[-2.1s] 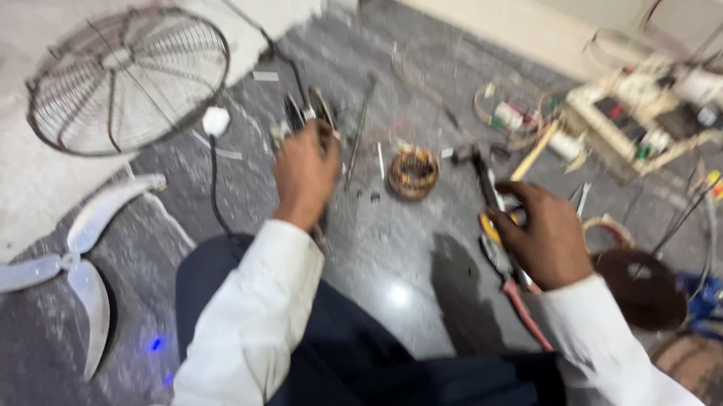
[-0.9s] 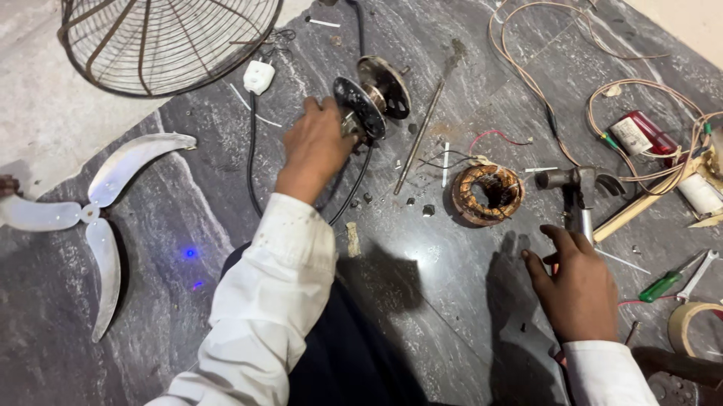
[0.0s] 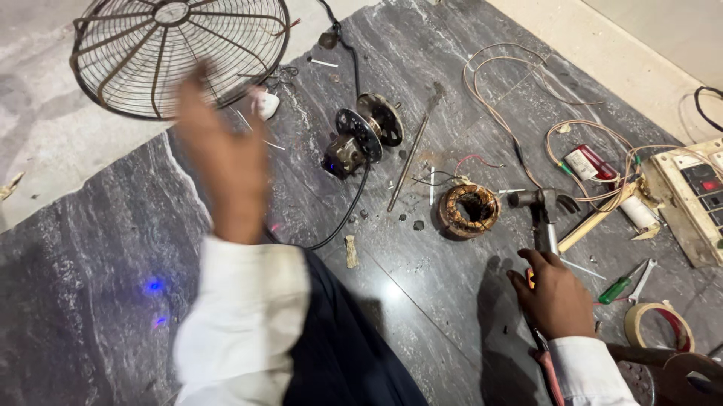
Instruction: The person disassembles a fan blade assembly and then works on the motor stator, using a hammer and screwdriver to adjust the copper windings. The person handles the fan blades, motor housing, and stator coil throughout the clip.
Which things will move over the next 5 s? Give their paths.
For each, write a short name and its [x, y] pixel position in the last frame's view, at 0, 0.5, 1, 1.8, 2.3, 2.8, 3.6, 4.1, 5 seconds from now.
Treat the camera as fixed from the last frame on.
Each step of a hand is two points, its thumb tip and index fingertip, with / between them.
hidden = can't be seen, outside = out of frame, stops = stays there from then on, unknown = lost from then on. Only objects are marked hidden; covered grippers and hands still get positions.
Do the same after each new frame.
three-blade metal fan propeller: hidden hidden hidden hidden [283, 110] [523, 137] [457, 182] [520, 256] [579, 270]
left hand: [260, 94]/[209, 61] [163, 219]/[100, 201] [141, 224]/[92, 207] unknown
right hand: [511, 275]/[522, 253] [510, 278]/[521, 258] [518, 283]/[531, 260] [515, 280]/[532, 260] [571, 296]/[505, 266] [527, 301]/[513, 271] [490, 296]/[488, 271] [526, 289]/[551, 231] [614, 270]/[604, 226]

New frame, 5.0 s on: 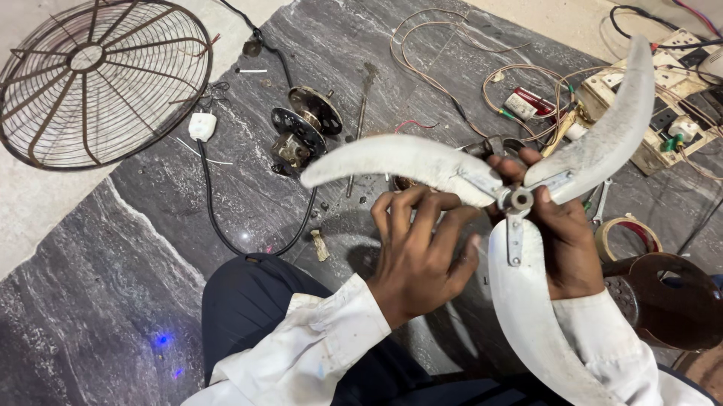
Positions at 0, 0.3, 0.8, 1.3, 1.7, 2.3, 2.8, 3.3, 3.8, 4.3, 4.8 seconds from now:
three-blade metal fan propeller: [519, 200] [511, 204] [496, 209] [491, 207] [486, 207] [483, 205] [485, 203] [486, 203] [485, 203] [484, 204] [475, 202]
left hand: [475, 242]/[469, 208] [488, 244]/[478, 212] [476, 229]/[468, 214] [475, 227]/[468, 209] [471, 223]/[465, 213] [468, 219]/[460, 212] [472, 222]/[461, 206] [469, 221]/[462, 206] [470, 221]/[462, 208] [469, 219]/[464, 206] [460, 215]/[456, 204]
right hand: [540, 190]/[527, 153] [532, 197]/[525, 159] [517, 202]/[517, 166] [516, 202]/[517, 165] [510, 202]/[514, 168] [508, 199]/[512, 167] [509, 197]/[513, 165] [509, 198]/[513, 165] [510, 198]/[512, 166] [507, 198]/[509, 166] [497, 199]/[493, 170]

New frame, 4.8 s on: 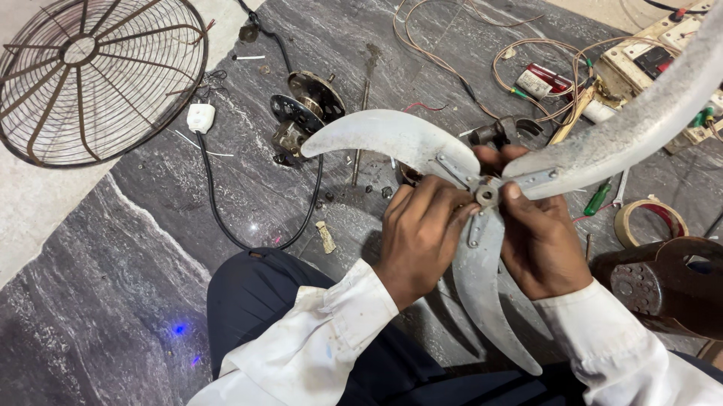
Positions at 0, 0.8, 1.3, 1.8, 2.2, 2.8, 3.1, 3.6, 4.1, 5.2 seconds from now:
three-blade metal fan propeller: [487, 194] [482, 184] [450, 168] [450, 156] [435, 153] [434, 160] [449, 176] [425, 162] [459, 198] [469, 187]
steel-handled claw hammer: [503, 129] [503, 129] [520, 184] [552, 166] [621, 185] [593, 228] [589, 228] [502, 277] [520, 291] [471, 359]
left hand: [471, 209]/[466, 197] [477, 199]/[472, 186] [448, 185]/[457, 174] [447, 176]/[457, 162] [443, 170]/[445, 123] [445, 181]/[451, 143] [458, 200]/[463, 150] [439, 185]/[453, 147] [479, 214]/[487, 184] [452, 205]/[436, 173]
right hand: [511, 190]/[506, 159] [501, 186]/[476, 191] [511, 214]/[541, 202] [537, 186]/[541, 200] [617, 155]/[626, 170] [551, 183]/[579, 162] [553, 180]/[578, 161] [519, 186]/[512, 201] [530, 217]/[539, 220] [514, 211]/[503, 184]

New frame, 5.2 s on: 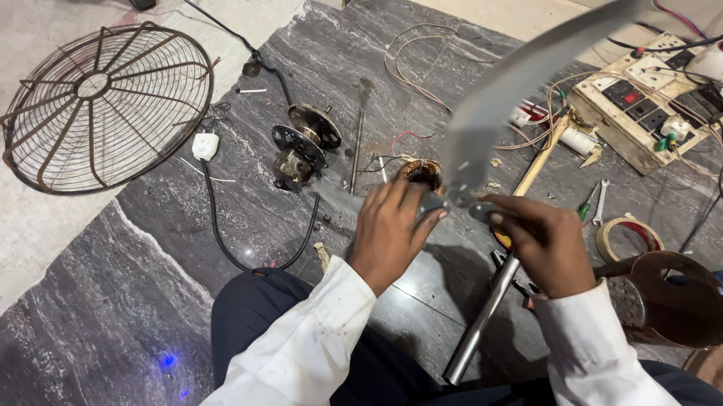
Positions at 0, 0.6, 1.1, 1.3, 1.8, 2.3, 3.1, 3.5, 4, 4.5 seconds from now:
three-blade metal fan propeller: [458, 201] [467, 212] [473, 221] [466, 212] [458, 206] [460, 209] [388, 151] [170, 125] [137, 188] [179, 217]
small metal screw: hidden hidden hidden hidden [472, 210] [472, 214] [503, 180] [499, 181] hidden hidden
left hand: [442, 217]/[427, 188] [441, 212]/[435, 205] [439, 217]/[438, 215] [435, 214]/[431, 216] [426, 208]/[424, 210] [428, 209]/[426, 208] [363, 163]/[356, 167] [190, 142]/[186, 153] [149, 201]/[143, 199] [267, 136]/[245, 135]
right hand: [499, 221]/[488, 198] [472, 225]/[470, 198] [475, 215]/[479, 193] [485, 216]/[492, 186] [473, 228]/[482, 211] [475, 220]/[479, 211] [523, 184]/[514, 180] [516, 190]/[505, 189] [483, 215]/[481, 204] [507, 234]/[500, 209]

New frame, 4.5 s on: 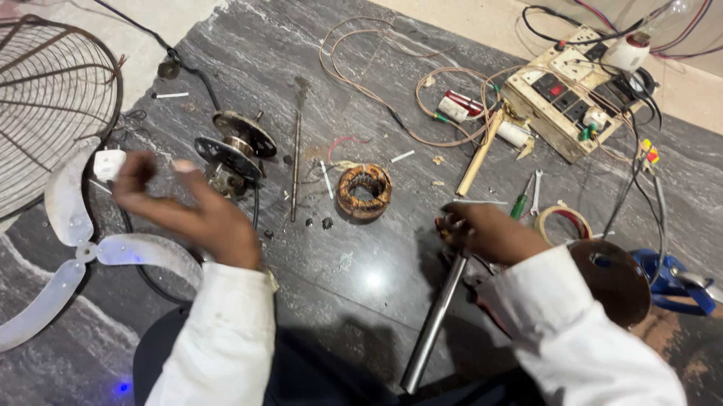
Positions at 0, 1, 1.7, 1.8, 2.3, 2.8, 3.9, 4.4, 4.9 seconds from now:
flat wooden stick: [480, 153] [473, 158] [428, 279] [438, 255] [457, 214] [374, 270] stops
copper-wound motor stator: [364, 192] [364, 192] [364, 192] [364, 192] [364, 192] [357, 198] [380, 188] [373, 221] [378, 220]
left hand: [175, 162]/[147, 163] [323, 179]/[316, 168] [384, 236]/[379, 239] [390, 236]/[388, 251] [391, 241]/[378, 243] [356, 201]/[349, 219] [378, 217]/[349, 190] [372, 235]/[345, 216] [382, 243]/[353, 213]
right hand: [454, 241]/[446, 214] [492, 185]/[496, 174] [519, 219]/[497, 214] [538, 194]/[510, 194] [433, 217]/[436, 224] [416, 251]/[433, 231] [414, 202]/[406, 195] [396, 232]/[394, 228] [398, 232]/[393, 223]

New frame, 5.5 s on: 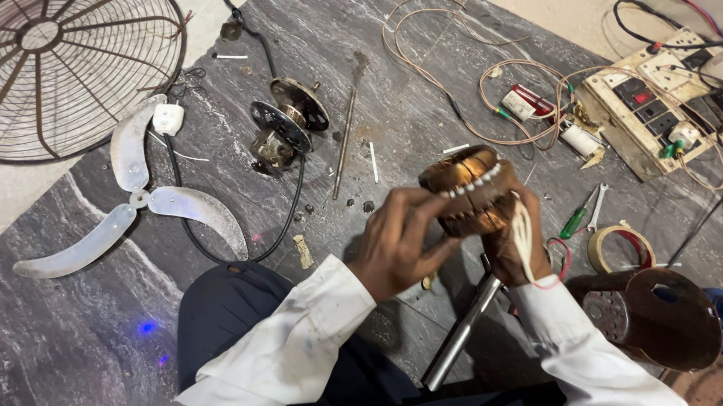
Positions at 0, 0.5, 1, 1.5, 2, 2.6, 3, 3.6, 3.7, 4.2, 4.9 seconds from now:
copper-wound motor stator: [469, 192] [476, 200] [438, 188] [441, 186] [440, 183] [440, 179] [453, 175] [474, 174] [481, 175] [452, 187] [449, 183]
left hand: [457, 241]/[439, 196] [466, 252]/[434, 205] [434, 211]/[403, 188] [441, 215]/[409, 183] [441, 213]/[411, 183] [439, 210]/[408, 183] [449, 217]/[412, 170] [448, 218]/[423, 168] [445, 211]/[424, 167] [453, 206]/[439, 173] [437, 197]/[439, 175]
right hand: [485, 205]/[477, 192] [487, 207]/[489, 189] [471, 203]/[459, 198] [460, 209]/[457, 192] [465, 208]/[466, 188] [463, 202]/[452, 194] [480, 193]/[474, 174] [500, 179]/[510, 148] [503, 179]/[513, 149] [486, 187]/[494, 154] [478, 194]/[492, 151]

